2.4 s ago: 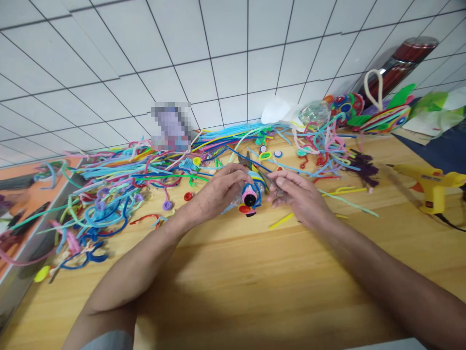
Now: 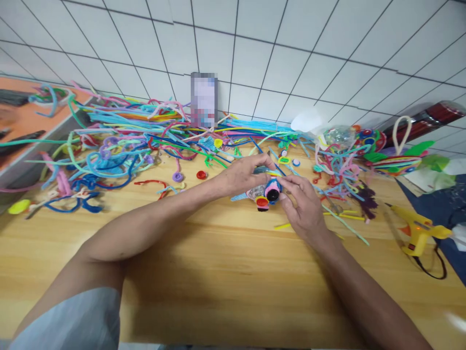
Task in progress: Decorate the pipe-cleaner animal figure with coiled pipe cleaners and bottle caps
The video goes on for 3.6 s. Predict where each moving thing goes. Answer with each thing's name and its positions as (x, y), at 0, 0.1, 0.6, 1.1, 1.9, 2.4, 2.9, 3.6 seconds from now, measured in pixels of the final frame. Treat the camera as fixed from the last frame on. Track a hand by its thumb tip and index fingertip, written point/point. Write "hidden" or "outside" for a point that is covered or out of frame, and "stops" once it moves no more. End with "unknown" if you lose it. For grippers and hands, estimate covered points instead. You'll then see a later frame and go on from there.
multicolored pipe-cleaner animal figure: (267, 191) (266, 190) (270, 187) (275, 186) (271, 185) stops
left hand: (272, 177)/(274, 173) (272, 177)/(274, 172) (256, 146)/(245, 154) (272, 187)/(271, 174) (286, 167)/(265, 177) (284, 167)/(273, 171) (267, 181)/(261, 167) (269, 175)/(261, 169)
right hand: (281, 194)/(274, 178) (282, 195)/(274, 178) (275, 201)/(286, 180) (274, 197)/(288, 181) (270, 196)/(287, 181) (274, 195)/(289, 179) (278, 191)/(287, 173) (279, 194)/(283, 172)

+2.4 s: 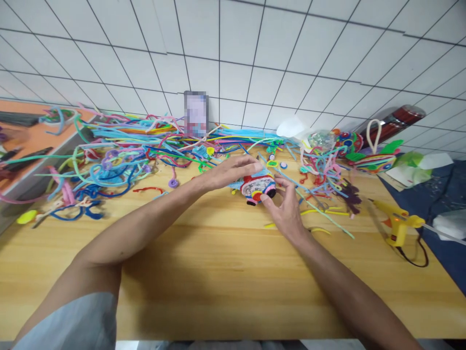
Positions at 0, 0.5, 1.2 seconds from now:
left hand: (263, 169)/(257, 173) (252, 182)/(249, 171) (255, 177)/(249, 173)

